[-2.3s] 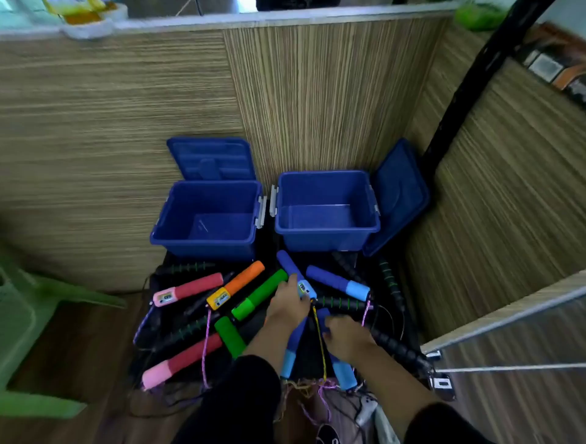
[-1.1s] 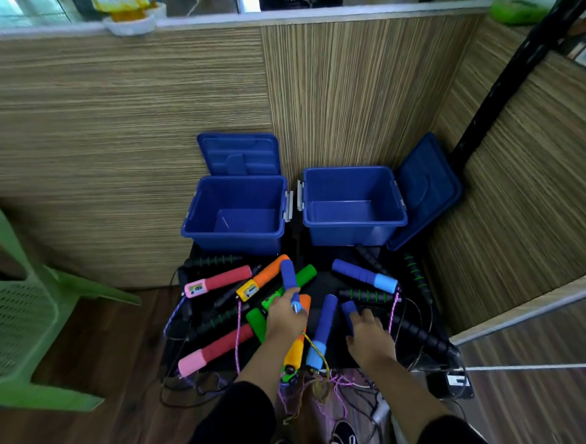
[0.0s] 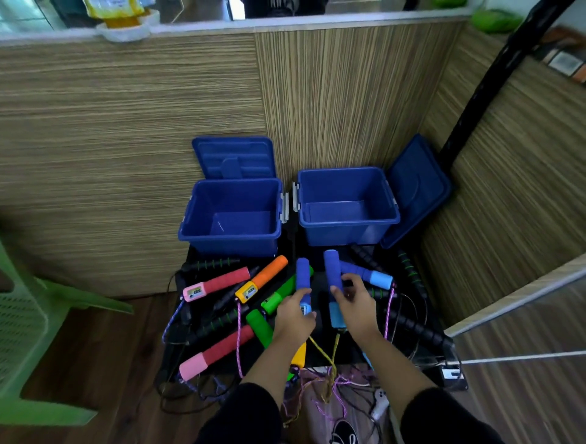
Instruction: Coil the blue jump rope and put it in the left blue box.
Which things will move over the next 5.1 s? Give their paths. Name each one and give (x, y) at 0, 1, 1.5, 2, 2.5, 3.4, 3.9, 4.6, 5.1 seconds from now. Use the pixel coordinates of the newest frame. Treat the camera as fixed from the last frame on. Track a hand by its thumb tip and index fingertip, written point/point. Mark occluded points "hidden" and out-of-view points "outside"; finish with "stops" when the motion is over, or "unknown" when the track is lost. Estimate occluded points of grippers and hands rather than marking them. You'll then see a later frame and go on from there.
blue jump rope with yellow cord: (319, 295) (319, 280) (315, 293) (312, 281) (303, 256) (295, 218) (298, 219) (260, 208) (260, 203)
left hand: (314, 310)/(311, 287) (321, 298)/(318, 278) (303, 310)/(306, 280) (308, 307)/(302, 267) (306, 275)/(293, 224) (309, 247)/(293, 194) (325, 246)/(314, 208) (279, 226)/(266, 187) (275, 220)/(268, 180)
right hand: (333, 289)/(338, 282) (321, 302)/(320, 275) (324, 306)/(322, 278) (331, 261)/(327, 262) (323, 233)/(313, 237) (309, 236)/(293, 246) (296, 253)/(283, 259) (283, 270)/(278, 267) (293, 274)/(293, 282)

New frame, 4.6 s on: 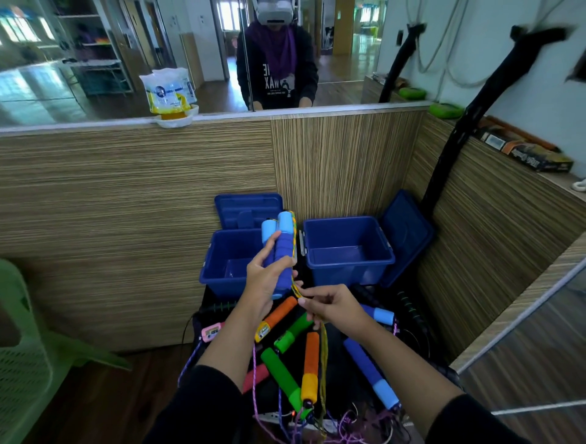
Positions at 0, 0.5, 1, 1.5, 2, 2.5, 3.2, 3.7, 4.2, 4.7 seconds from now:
blue jump rope with yellow cord: (280, 249) (280, 244) (267, 255) (317, 281) (247, 227) (318, 282) (267, 276) (281, 247) (294, 297) (263, 247)
left hand: (296, 262)/(286, 232) (294, 258)/(287, 227) (272, 280)/(271, 229) (322, 316)/(321, 255) (260, 248)/(246, 208) (319, 318)/(317, 265) (278, 304)/(268, 258) (287, 271)/(275, 219) (297, 325)/(295, 275) (269, 271)/(253, 228)
right hand: (301, 300)/(296, 298) (309, 302)/(308, 311) (360, 254)/(358, 258) (332, 216)/(327, 223) (301, 293)/(291, 301) (321, 232)/(321, 237) (308, 252)/(305, 263) (301, 261)/(307, 274) (308, 259)/(310, 264) (297, 274)/(287, 277)

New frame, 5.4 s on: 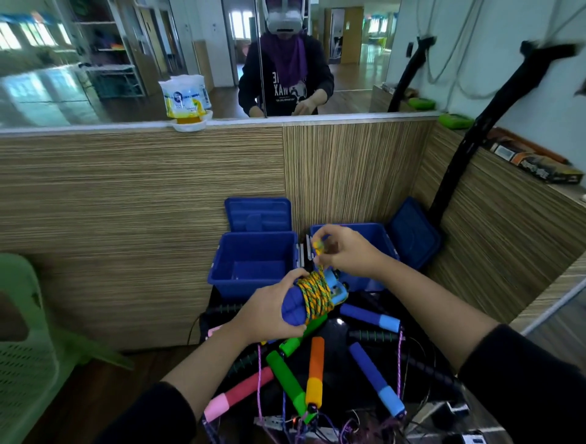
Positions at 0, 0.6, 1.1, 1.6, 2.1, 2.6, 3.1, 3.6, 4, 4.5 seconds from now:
blue jump rope with yellow cord: (311, 296) (315, 292) (314, 293) (314, 295) (294, 283) (300, 280) (313, 284) (329, 279) (313, 269) (245, 249)
left hand: (306, 329)/(307, 271) (325, 314)/(316, 258) (321, 311)/(316, 262) (319, 314)/(315, 267) (305, 294)/(291, 257) (312, 288)/(299, 251) (303, 267)/(300, 255) (319, 268)/(312, 260) (296, 264)/(292, 254) (219, 265)/(214, 253)
right hand: (315, 259)/(314, 246) (324, 263)/(322, 259) (330, 261)/(324, 262) (330, 265)/(327, 269) (325, 258)/(321, 255) (320, 267)/(321, 261) (304, 299)/(315, 267) (324, 290)/(330, 252) (314, 277)/(318, 251) (247, 255)/(252, 239)

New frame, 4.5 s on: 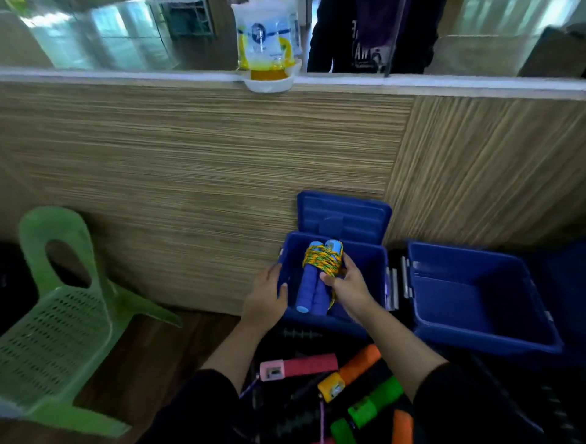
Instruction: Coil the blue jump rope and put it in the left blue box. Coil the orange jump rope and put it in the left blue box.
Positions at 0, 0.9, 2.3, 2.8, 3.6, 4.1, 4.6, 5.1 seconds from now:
blue jump rope with yellow cord: (320, 272) (303, 278) (308, 291) stops
orange jump rope with pink cord: (350, 372) (350, 372) (358, 380) (362, 373) (347, 363) (353, 359) (357, 384) (353, 385)
left hand: (282, 284)/(277, 263) (290, 297)/(284, 287) (338, 391)/(346, 356) (334, 391)/(343, 363) outside/(354, 434) outside/(359, 441) outside/(381, 406) outside/(354, 424)
right hand: (321, 279)/(329, 255) (313, 289)/(325, 284) outside/(396, 433) outside/(402, 437) (373, 438)/(378, 421) outside/(378, 422) outside/(370, 436) outside/(395, 428)

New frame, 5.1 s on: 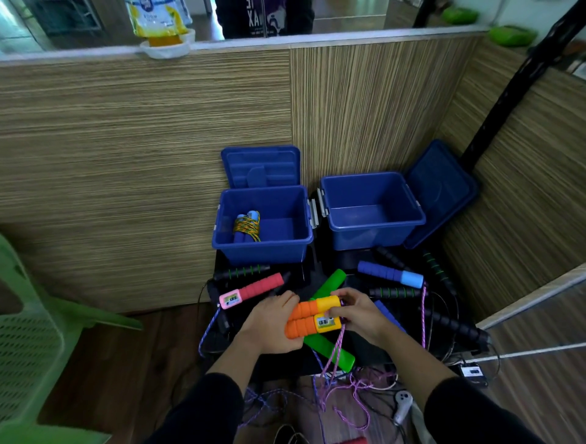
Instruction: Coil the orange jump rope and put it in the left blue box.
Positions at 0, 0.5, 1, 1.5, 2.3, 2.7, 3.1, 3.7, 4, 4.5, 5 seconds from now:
orange jump rope with pink cord: (311, 317) (307, 295) (312, 291) (304, 266) (272, 246) (265, 248) (269, 259) (282, 275) (300, 283) (310, 292) (321, 260)
left hand: (302, 341)/(299, 307) (307, 315)/(310, 273) (330, 309)/(323, 269) (321, 280)/(307, 244) (287, 257)/(279, 221) (284, 250)/(271, 220) (284, 267)/(276, 236) (298, 290)/(291, 242) (315, 302)/(313, 252) (320, 309)/(326, 261) (325, 283)/(323, 230)
right hand: (324, 318)/(327, 298) (326, 280)/(318, 289) (331, 270)/(320, 274) (323, 268)/(311, 272) (320, 295)/(318, 309) (302, 304)/(322, 296) (326, 299)/(339, 305) (343, 271)/(345, 277) (338, 256)/(336, 258) (338, 253)/(335, 250) (317, 250)/(325, 258)

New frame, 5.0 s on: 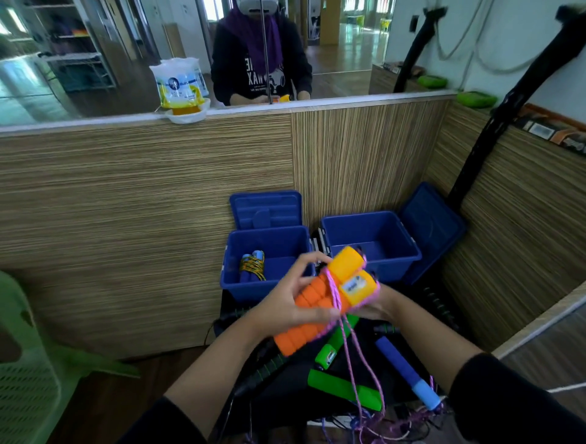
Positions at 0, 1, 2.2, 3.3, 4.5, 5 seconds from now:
orange jump rope with pink cord: (326, 298) (318, 315) (317, 307) (312, 314) (283, 268) (288, 296)
left hand: (331, 319)/(327, 269) (322, 329)/(325, 288) (329, 326)/(322, 290) (320, 327)/(313, 288) (291, 273)/(268, 243) (301, 306)/(287, 272)
right hand: (322, 288)/(329, 296) (332, 270)/(328, 275) (326, 250)/(323, 258) (319, 282)/(318, 279) (313, 300)/(320, 291) (321, 294)/(325, 295)

